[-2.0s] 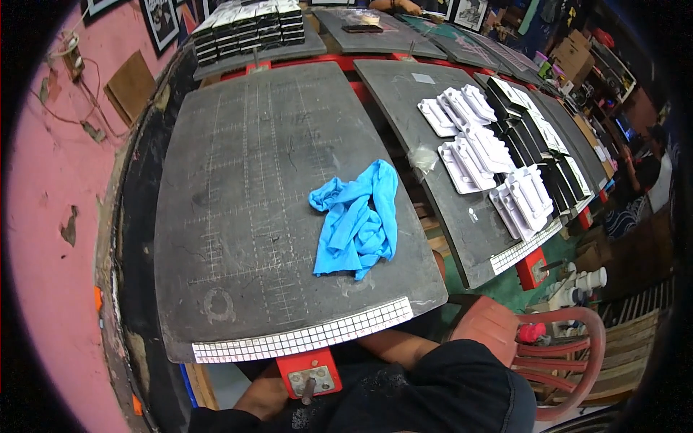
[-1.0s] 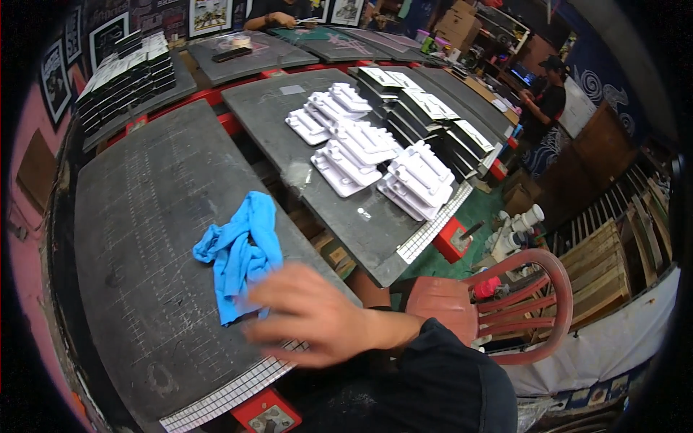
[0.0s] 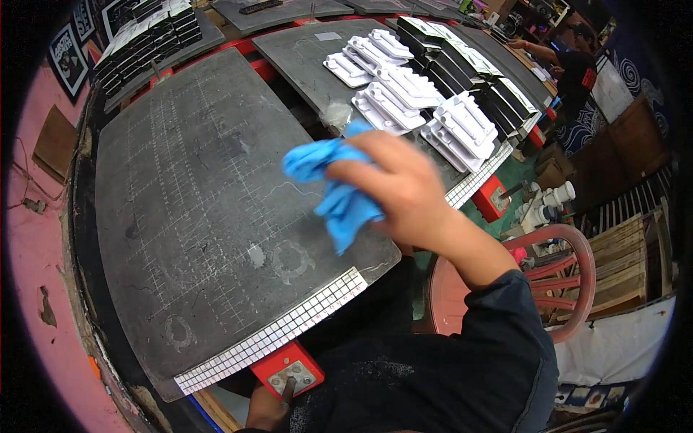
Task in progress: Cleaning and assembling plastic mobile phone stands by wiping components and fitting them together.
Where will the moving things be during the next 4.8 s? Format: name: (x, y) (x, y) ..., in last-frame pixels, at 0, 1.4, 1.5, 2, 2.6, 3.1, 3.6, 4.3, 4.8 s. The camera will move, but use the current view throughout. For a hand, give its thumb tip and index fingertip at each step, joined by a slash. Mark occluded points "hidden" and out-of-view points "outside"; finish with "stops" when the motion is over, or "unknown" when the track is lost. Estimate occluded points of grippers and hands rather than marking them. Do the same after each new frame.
blue cloth: (338, 186) (401, 162) stops
white folding phone stand with red logo: (468, 118) (209, 208) (195, 235) (208, 267) (199, 237) (211, 235) (233, 259) (233, 259) (243, 273)
left hand: (289, 384)/(287, 377) (200, 317)/(147, 219) (206, 267)/(159, 177) (233, 300)/(180, 214) (212, 262)/(152, 185) (201, 260)/(185, 190) (234, 308)/(211, 208) (249, 318)/(233, 223) (257, 314)/(233, 233)
right hand: (351, 195)/(338, 170) (237, 210)/(237, 181) (214, 239)/(211, 211) (223, 270)/(221, 250) (210, 234)/(211, 214) (254, 260)/(216, 209) (258, 271)/(229, 234) (236, 259)/(213, 211) (238, 269)/(201, 223)

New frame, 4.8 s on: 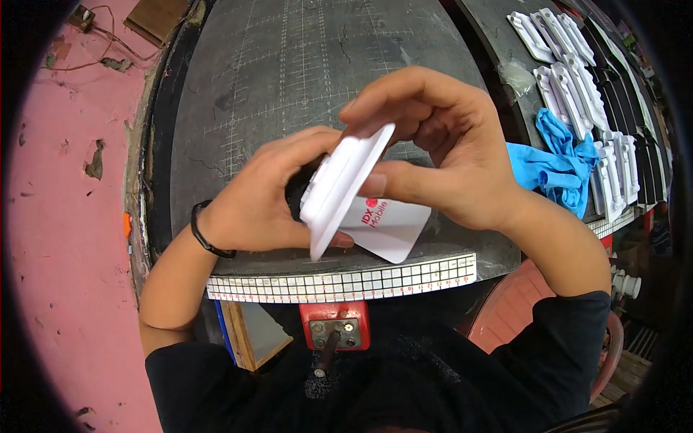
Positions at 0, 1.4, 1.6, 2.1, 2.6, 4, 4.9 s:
white folding phone stand with red logo: (357, 200) (338, 189) (334, 185) (329, 180) (319, 173) (303, 180) (343, 87)
left hand: (342, 249)/(360, 145) (321, 223)/(338, 133) (316, 226)/(334, 129) (299, 208)/(321, 123) (290, 213)/(308, 124) (301, 225)/(335, 135) (303, 121)/(291, 48)
right hand: (359, 196)/(336, 117) (365, 238)/(353, 163) (362, 240)/(355, 161) (358, 238)/(355, 156) (353, 235)/(353, 155) (372, 256)/(340, 167) (367, 147)/(373, 119)

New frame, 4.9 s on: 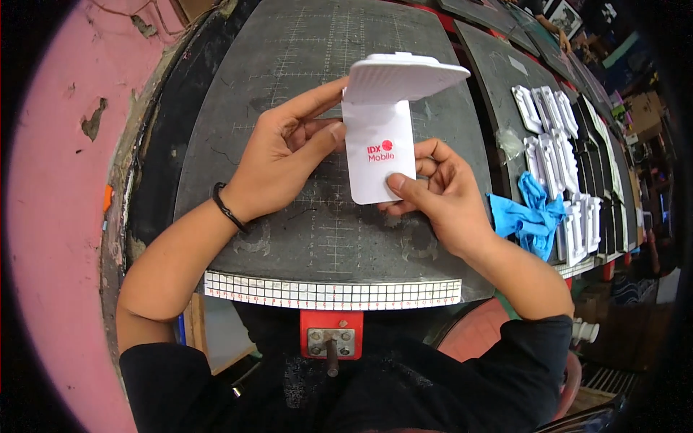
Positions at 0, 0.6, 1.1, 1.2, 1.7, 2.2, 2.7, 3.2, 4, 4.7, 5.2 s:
white folding phone stand with red logo: (382, 124) (382, 124) (381, 125) (382, 125) (381, 122) (381, 124) (378, 122) (374, 114) (394, 141) (394, 144) (389, 136)
left hand: (343, 144)/(349, 78) (352, 198)/(348, 70) (352, 198)/(346, 70) (353, 198)/(348, 70) (351, 198)/(343, 67) (355, 197)/(344, 64) (356, 203)/(360, 92) (356, 200)/(358, 91) (364, 222)/(342, 83) (363, 228)/(347, 85) (362, 216)/(358, 96)
right hand: (390, 179)/(395, 157) (383, 177)/(391, 157) (383, 178)/(391, 158) (383, 178)/(391, 158) (383, 179)/(389, 157) (384, 179)/(390, 157) (384, 179)/(393, 156) (382, 179)/(389, 157) (417, 134)/(407, 115) (416, 136)/(404, 125) (415, 133)/(411, 104)

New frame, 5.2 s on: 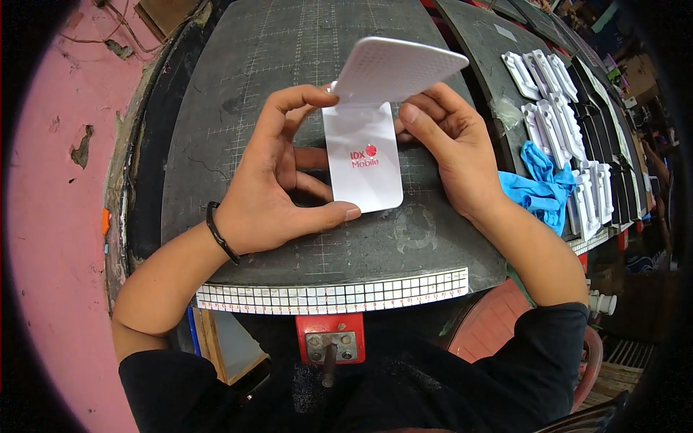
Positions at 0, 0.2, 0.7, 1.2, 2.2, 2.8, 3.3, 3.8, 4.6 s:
white folding phone stand with red logo: (368, 121) (316, 75) (160, 22) (165, 19) (174, 21) (197, 28) (204, 32) (226, 36) (252, 41)
left hand: (350, 212)/(326, 83) (330, 163)/(282, 61) (193, 69)/(145, 21) (177, 76)/(148, 21) (187, 81)/(153, 20) (206, 98)/(166, 21) (208, 111)/(174, 21) (227, 118)/(193, 20) (252, 120)/(213, 23)
right hand: (397, 114)/(391, 84) (385, 134)/(395, 78) (372, 170)/(373, 97) (363, 187)/(365, 108) (359, 189)/(363, 110) (361, 186)/(363, 109) stops

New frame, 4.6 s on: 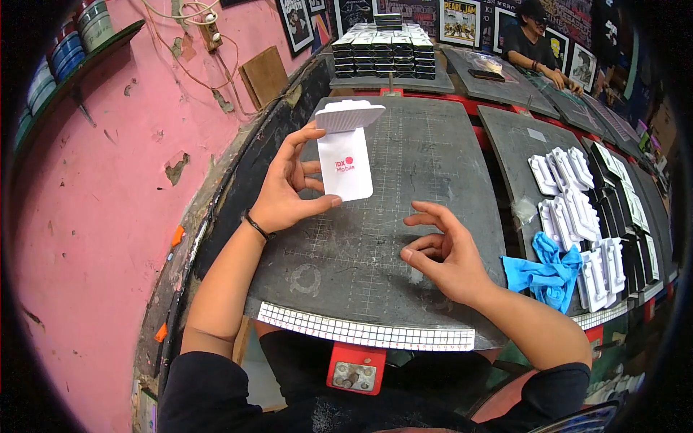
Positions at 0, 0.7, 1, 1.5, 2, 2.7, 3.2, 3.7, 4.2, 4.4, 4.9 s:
white folding phone stand with red logo: (345, 147) (348, 152) (348, 147) (333, 12) (307, 8) (328, 18) (346, 21) (350, 22) stops
left hand: (338, 201)/(321, 127) (337, 205)/(324, 130) (339, 201)/(324, 124) (322, 56)/outside (295, 54)/outside (313, 65)/(309, 1) (335, 81)/outside (337, 81)/outside unknown

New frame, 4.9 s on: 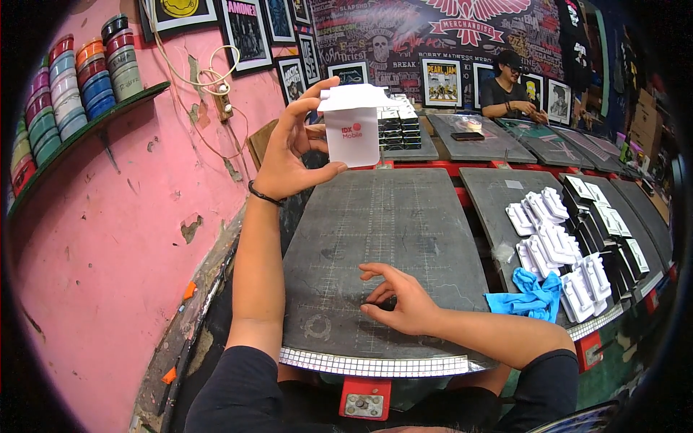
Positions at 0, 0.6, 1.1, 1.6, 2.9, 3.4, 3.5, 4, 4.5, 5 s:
white folding phone stand with red logo: (353, 123) (354, 124) (369, 124) (362, 119) (356, 127) (353, 119) (352, 116) (363, 136) (355, 308) (359, 309)
left hand: (344, 168)/(327, 99) (347, 168)/(330, 101) (353, 167)/(343, 104) (346, 157)/(335, 96) (346, 162)/(354, 114) (347, 160)/(340, 104) (346, 160)/(334, 101) (347, 152)/(327, 120) (333, 324)/(357, 292) (337, 338)/(358, 299)
right hand: (365, 309)/(361, 266) (387, 260)/(435, 206) (489, 201)/(516, 206) (445, 199)/(509, 205) (360, 148)/(355, 139) (353, 148)/(353, 139) (352, 147)/(355, 137) (369, 158)/(365, 153) (382, 311)/(376, 295) (383, 340)/(363, 299)

